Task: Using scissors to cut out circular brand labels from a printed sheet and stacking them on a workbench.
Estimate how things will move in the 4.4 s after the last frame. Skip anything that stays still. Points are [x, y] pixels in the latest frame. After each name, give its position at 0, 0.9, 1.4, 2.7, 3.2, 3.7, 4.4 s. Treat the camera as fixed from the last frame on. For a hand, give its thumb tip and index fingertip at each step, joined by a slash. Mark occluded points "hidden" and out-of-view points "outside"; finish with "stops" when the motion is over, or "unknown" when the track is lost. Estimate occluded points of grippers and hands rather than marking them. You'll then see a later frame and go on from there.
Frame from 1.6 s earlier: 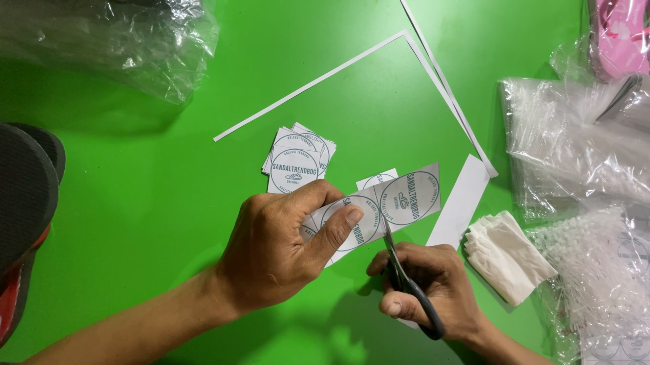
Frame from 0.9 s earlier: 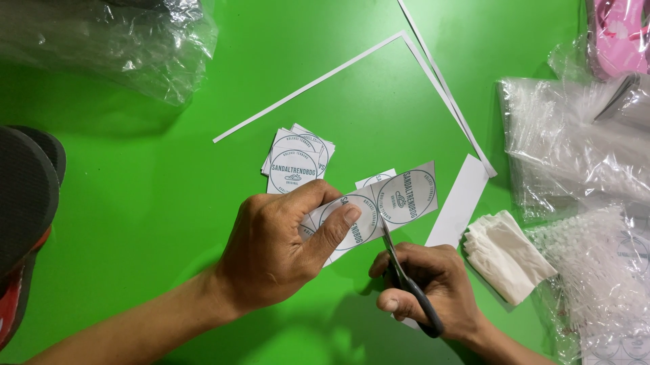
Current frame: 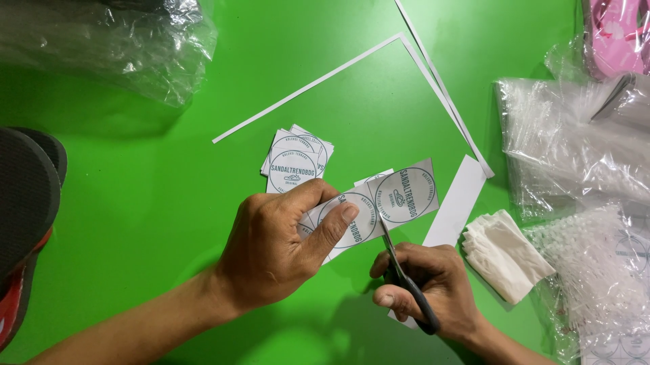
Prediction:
printed label strip: [369, 210] [368, 210] [369, 209] [377, 219] [375, 219] [376, 221] [380, 228]
left hand: [350, 211]/[339, 217] [351, 212]/[339, 218] [352, 213]/[338, 218] [360, 221]/[342, 232] [360, 221]/[342, 229] [360, 224]/[341, 231] [366, 229]/[347, 238]

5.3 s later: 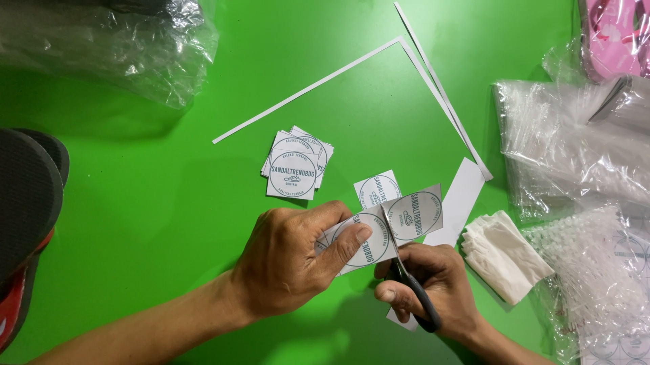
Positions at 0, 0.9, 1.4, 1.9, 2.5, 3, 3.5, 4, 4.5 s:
black-handled scissors: [405, 278] [407, 277] [406, 277] [406, 276] [404, 272] [400, 267] [454, 231] [406, 276] [399, 280]
printed label strip: [380, 229] [384, 233] [383, 232] [382, 231] [363, 238] [355, 230] [368, 231] [351, 185] [364, 212]
square brand label: hidden hidden hidden hidden [412, 213] [374, 185] stops
left hand: [366, 232]/[347, 239] [369, 236]/[351, 244] [369, 235]/[352, 243] [368, 234]/[350, 244] [366, 230]/[347, 238] [361, 219]/[339, 235] [373, 240]/[350, 232] [328, 186]/[320, 201] [348, 213]/[333, 218]
right hand: [378, 290]/[380, 285] [381, 292]/[378, 283] [380, 290]/[380, 283] [378, 287]/[381, 285] [374, 281]/[383, 290] [369, 272]/[378, 282] [413, 241]/[417, 223] [390, 316]/[372, 267] [379, 313]/[373, 274]

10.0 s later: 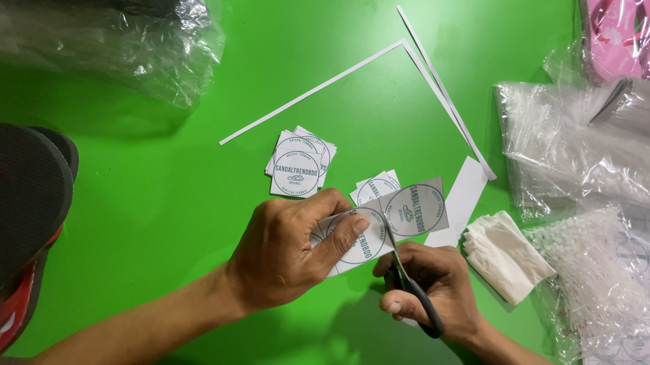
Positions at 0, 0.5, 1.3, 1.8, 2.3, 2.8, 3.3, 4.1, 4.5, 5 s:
black-handled scissors: [404, 280] [405, 280] [404, 279] [406, 279] [408, 280] [408, 279] [408, 279] [408, 278] [407, 276] [399, 265]
printed label strip: [378, 227] [378, 228] [378, 228] [379, 231] [384, 234] [381, 234] [381, 234] [378, 235] [364, 244] [354, 232]
square brand label: hidden hidden hidden hidden hidden hidden hidden hidden [402, 207] [361, 191]
right hand: [384, 302]/[380, 279] [385, 301]/[379, 278] [379, 294]/[383, 282] [381, 297]/[381, 281] [385, 299]/[380, 279] [382, 294]/[382, 280] [381, 293]/[382, 280] [382, 291]/[383, 279] [379, 288]/[380, 278] [367, 270]/[376, 277]

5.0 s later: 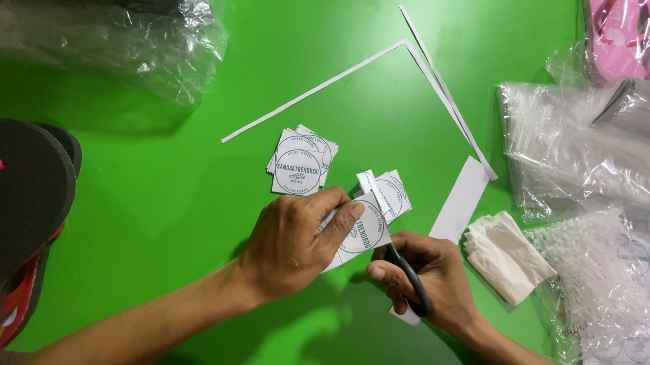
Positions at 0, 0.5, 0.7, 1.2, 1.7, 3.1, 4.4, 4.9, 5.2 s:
black-handled scissors: [400, 264] [432, 241] [470, 227] [406, 267] [399, 277] stops
printed label strip: [355, 230] [364, 246] [378, 225] [363, 179] [376, 206] [377, 208] [377, 207] [377, 206] [383, 217]
left hand: [361, 209]/[342, 227] [376, 235]/[354, 240] [366, 225]/[354, 233] [343, 190]/[319, 212] [357, 213]/[336, 224] [358, 215]/[341, 225] [358, 214]/[341, 226] [358, 214]/[342, 223] [363, 221]/[339, 233]
right hand: [368, 268]/[377, 276] [397, 256]/[401, 239] [429, 235]/[435, 222] [385, 296]/[379, 263] [376, 303]/[371, 272] [377, 298]/[375, 275] [374, 294]/[380, 281] [374, 292]/[382, 281] [378, 296]/[378, 278]

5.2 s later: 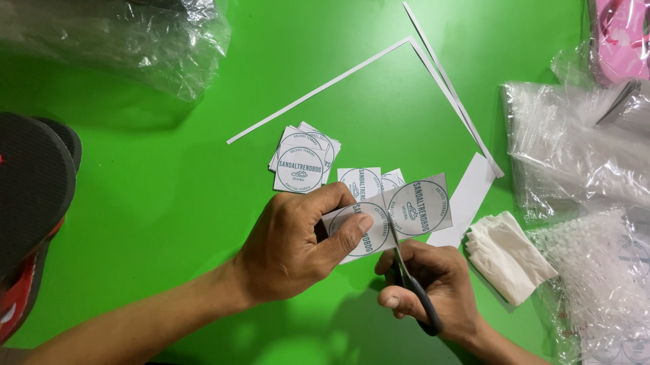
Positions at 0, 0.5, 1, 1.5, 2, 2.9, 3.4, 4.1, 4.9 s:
black-handled scissors: [405, 276] [406, 277] [407, 277] [403, 277] [407, 279] [406, 278] [408, 280] [406, 277] [473, 216]
printed label strip: [387, 217] [389, 222] [390, 222] [382, 224] [387, 232] [386, 231] [388, 234] [387, 232] [336, 194]
square brand label: hidden hidden hidden hidden hidden hidden hidden [416, 218] [384, 212]
left hand: [367, 221]/[342, 232] [369, 224]/[347, 233] [369, 224]/[346, 235] [366, 218]/[349, 231] [370, 224]/[357, 235] [369, 224]/[355, 237] [372, 228]/[356, 240] [371, 225]/[354, 240] [344, 177]/[332, 180]
right hand: [381, 296]/[381, 278] [383, 297]/[381, 277] [380, 293]/[382, 282] [378, 296]/[378, 281] [383, 298]/[376, 280] [379, 294]/[380, 282] [380, 295]/[388, 290] [379, 292]/[381, 284] [449, 244]/[471, 192]

